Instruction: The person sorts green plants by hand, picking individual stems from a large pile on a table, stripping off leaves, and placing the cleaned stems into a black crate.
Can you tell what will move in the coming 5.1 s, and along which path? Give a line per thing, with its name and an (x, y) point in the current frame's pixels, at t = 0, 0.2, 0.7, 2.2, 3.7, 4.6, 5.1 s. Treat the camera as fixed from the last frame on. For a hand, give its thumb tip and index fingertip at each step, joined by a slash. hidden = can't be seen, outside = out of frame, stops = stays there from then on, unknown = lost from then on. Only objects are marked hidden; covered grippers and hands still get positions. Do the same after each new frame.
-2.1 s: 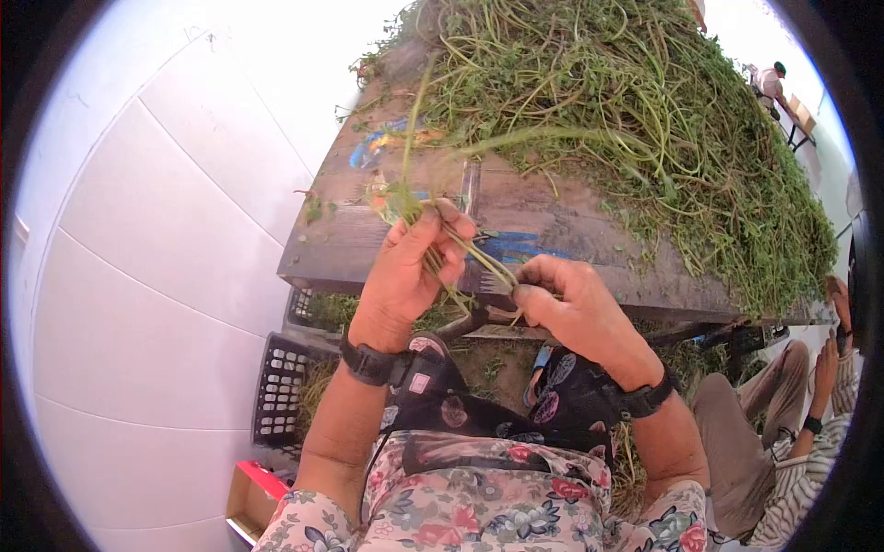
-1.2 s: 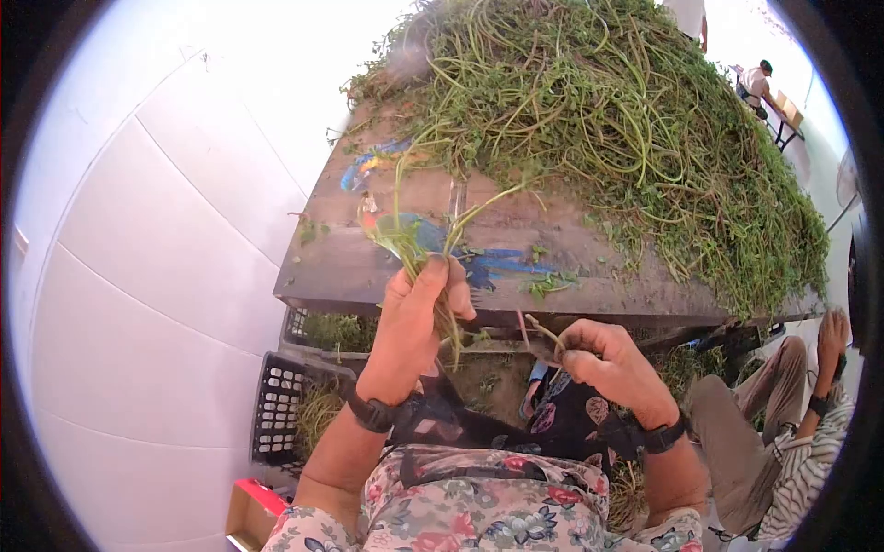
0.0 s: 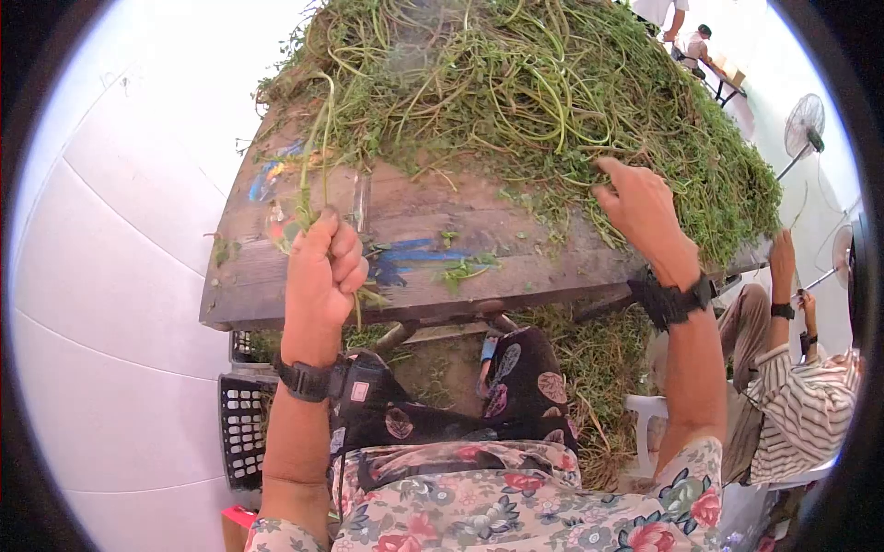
bunch of trimmed green stems: (309, 218) (302, 216) (323, 221) (327, 217) (323, 227) stops
branched plant with thick brown stalk: hidden hidden hidden (478, 108) (530, 71) outside (395, 220)
left hand: (331, 215)/(329, 235) (321, 207)/(328, 236) (339, 212)/(352, 251) (348, 215)/(364, 244) (343, 226)/(368, 253) (341, 226)/(359, 248) (340, 218)/(359, 228)
right hand: (604, 184)/(608, 177) (594, 193)/(604, 200) (604, 119)/(603, 117) (487, 110)/(519, 132) (546, 69)/(564, 80) outside (433, 260)/(431, 250)

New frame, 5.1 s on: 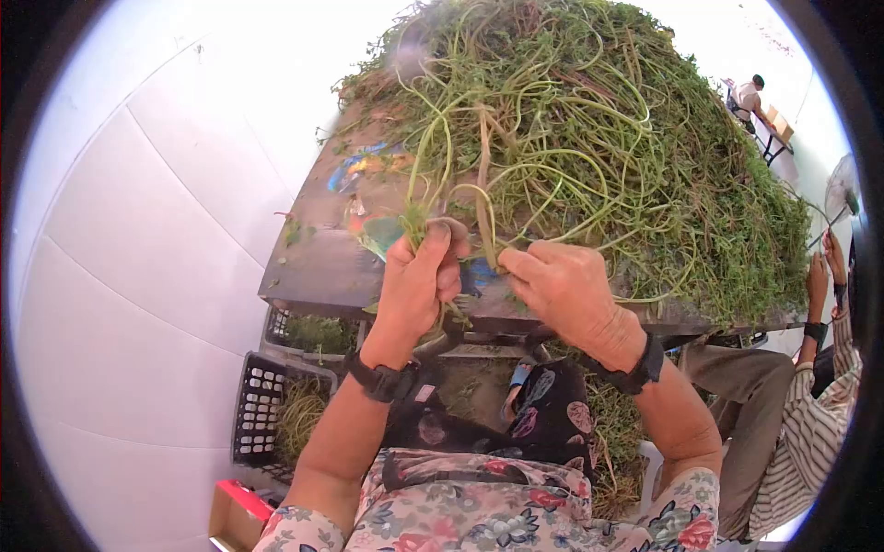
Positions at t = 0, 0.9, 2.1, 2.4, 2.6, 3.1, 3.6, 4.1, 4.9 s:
bunch of trimmed green stems: (416, 226) (408, 224) (422, 230) (437, 223) (437, 221) (436, 225) (428, 216) (432, 218) (401, 216)
branched plant with thick brown stalk: (489, 235) (457, 239) (458, 247) (460, 235) (459, 233) (460, 237) (456, 233) (452, 237) (449, 247)
left hand: (441, 223)/(455, 236) (435, 218)/(442, 225) (450, 231)/(454, 237) (458, 227)/(463, 241) (458, 226)/(459, 244) (453, 230)/(459, 245) (447, 219)/(453, 233) (456, 229)/(457, 241) (420, 212)/(426, 223)
right hand: (516, 277)/(517, 267) (505, 266)/(513, 261) (490, 263)/(495, 253) (499, 240)/(502, 236) (493, 238)/(500, 233) (489, 208)/(494, 204) (512, 231)/(515, 228) (495, 203)/(501, 202) unknown

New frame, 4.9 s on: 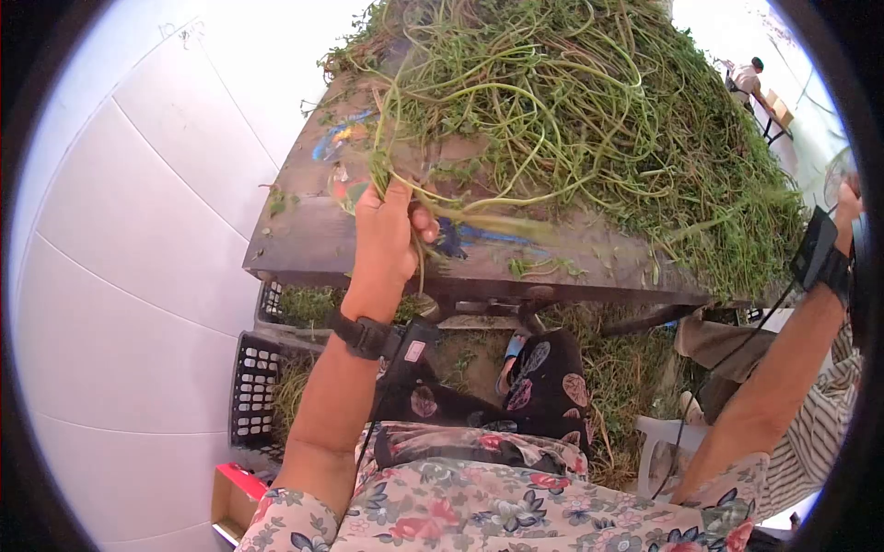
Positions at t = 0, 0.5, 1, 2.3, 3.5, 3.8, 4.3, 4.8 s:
bunch of trimmed green stems: (381, 177) (367, 244) (359, 285) (237, 316) (210, 309) (213, 302) (308, 309) (329, 333)
handful of stripped leaves: hidden hidden hidden hidden hidden hidden (492, 378) (462, 383)
forked green stem: hidden (742, 129) (401, 293) (280, 325) (255, 292) (241, 290) (336, 306) (348, 325)
left hand: (401, 172)/(407, 183) (387, 248)/(414, 247) (381, 283)/(402, 276) (257, 322)/(287, 321) (228, 313)/(248, 322) (232, 309)/(247, 305) (330, 323)/(347, 306) (346, 340)/(360, 339)

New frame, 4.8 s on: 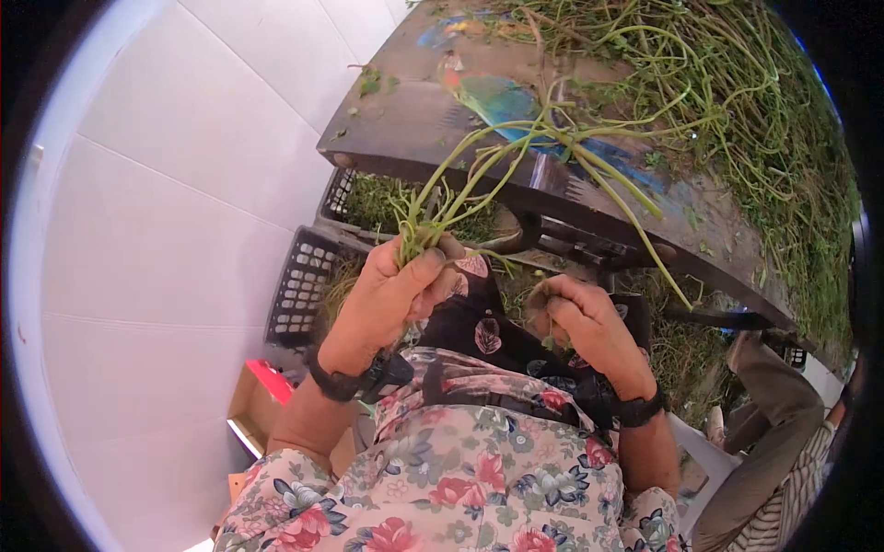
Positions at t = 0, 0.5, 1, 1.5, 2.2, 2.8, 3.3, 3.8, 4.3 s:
bunch of trimmed green stems: (417, 237) (320, 260) (305, 301) hidden hidden hidden hidden hidden hidden
handful of stripped leaves: (555, 331) (566, 337) (561, 335) (514, 310) (586, 300) (596, 300) (518, 298) (518, 296) (412, 203)
forked green stem: (445, 232) (337, 264) hidden hidden hidden hidden hidden hidden hidden
left hand: (439, 250)/(455, 253) (330, 272)/(340, 270) (281, 289)/(283, 295) (502, 312)/(510, 295) (521, 289)/(529, 283) (490, 255)/(508, 259) (529, 268)/(548, 272) (511, 253)/(528, 266) (397, 175)/(416, 175)
right hand: (555, 305)/(538, 302) (566, 311)/(553, 315) (558, 310)/(546, 319) (520, 315)/(516, 317) (584, 284)/(575, 280) (598, 281)/(591, 276) (519, 308)/(518, 272) (570, 315)/(566, 301) (576, 333)/(571, 323)

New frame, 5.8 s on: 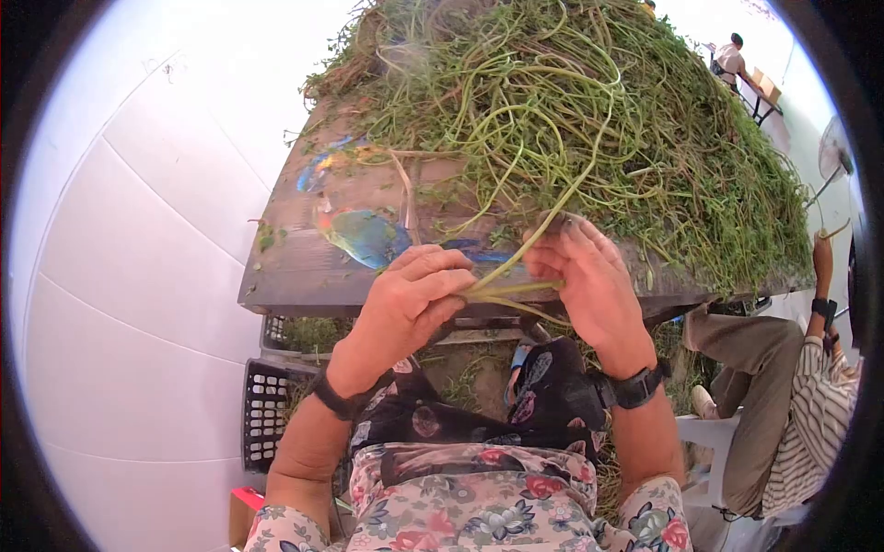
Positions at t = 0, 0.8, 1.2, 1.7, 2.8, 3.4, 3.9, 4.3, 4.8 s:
branched plant with thick brown stalk: (442, 283) (418, 244) (423, 254) (376, 229) (422, 395) (466, 334) (494, 330) (499, 359) (505, 333)
bunch of long curved green stems: (559, 207) (707, 283) (586, 296) (545, 301) (480, 213) (574, 311) (568, 327) (606, 303) (617, 295)
left hand: (457, 301)/(467, 277) (427, 250)/(427, 238) (434, 263)/(441, 252) (371, 229)/(379, 226) (352, 453)/(358, 456) (429, 357)/(440, 357) (498, 358)/(511, 325) (487, 347)/(500, 327) (496, 339)/(500, 330)
right hand: (568, 225)/(543, 219) (729, 270)/(721, 279) (558, 260)/(514, 264) (536, 276)/(500, 290) (464, 239)/(458, 236) (540, 326)/(528, 313) (528, 346)/(516, 333) (634, 271)/(610, 269) (626, 278)/(608, 293)

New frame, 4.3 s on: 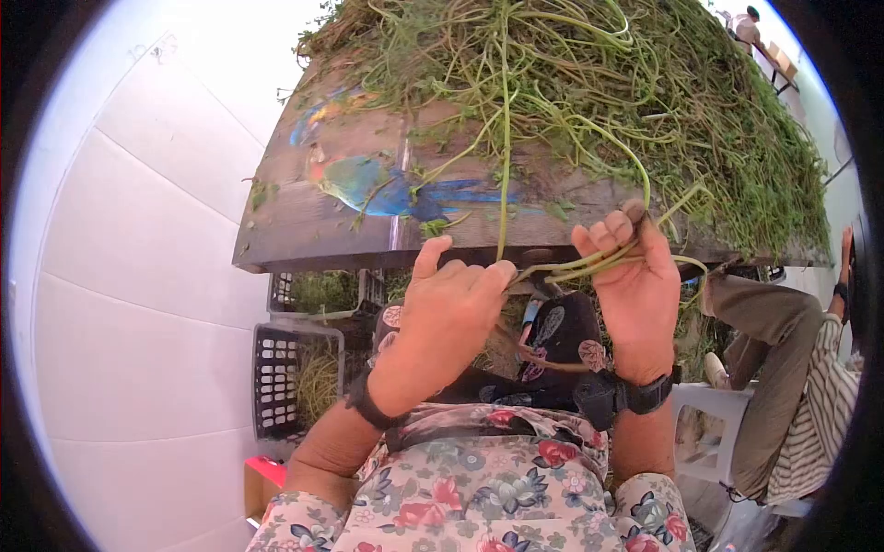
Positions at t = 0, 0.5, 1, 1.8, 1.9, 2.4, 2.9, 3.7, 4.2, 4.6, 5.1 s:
branched plant with thick brown stalk: (506, 310) (512, 281) (505, 298) (495, 317) (492, 317) (405, 344) hidden hidden hidden hidden hidden
bunch of long curved green stems: (624, 248) (637, 237) (630, 226) (610, 219) (611, 225) (584, 283) (592, 231) (520, 308) (777, 290) (769, 305) (775, 334)
left hand: (492, 296)/(505, 274) (502, 288)/(505, 277) (498, 310)/(511, 292) (494, 330)/(505, 316) (486, 324)/(497, 314) (355, 228)/(379, 241) (453, 314)/(454, 319) (469, 323)/(468, 315) (477, 320)/(486, 313) (489, 329)/(498, 322) (500, 338)/(512, 334)
right hand: (655, 213)/(628, 209) (647, 218)/(628, 233) (631, 189)/(615, 198) (625, 187)/(597, 194) (622, 189)/(593, 198) (559, 298)/(532, 314) (578, 203)/(550, 238) (493, 366)/(482, 307) (765, 309)/(765, 303) (751, 320)/(747, 316) (755, 342)/(746, 340)

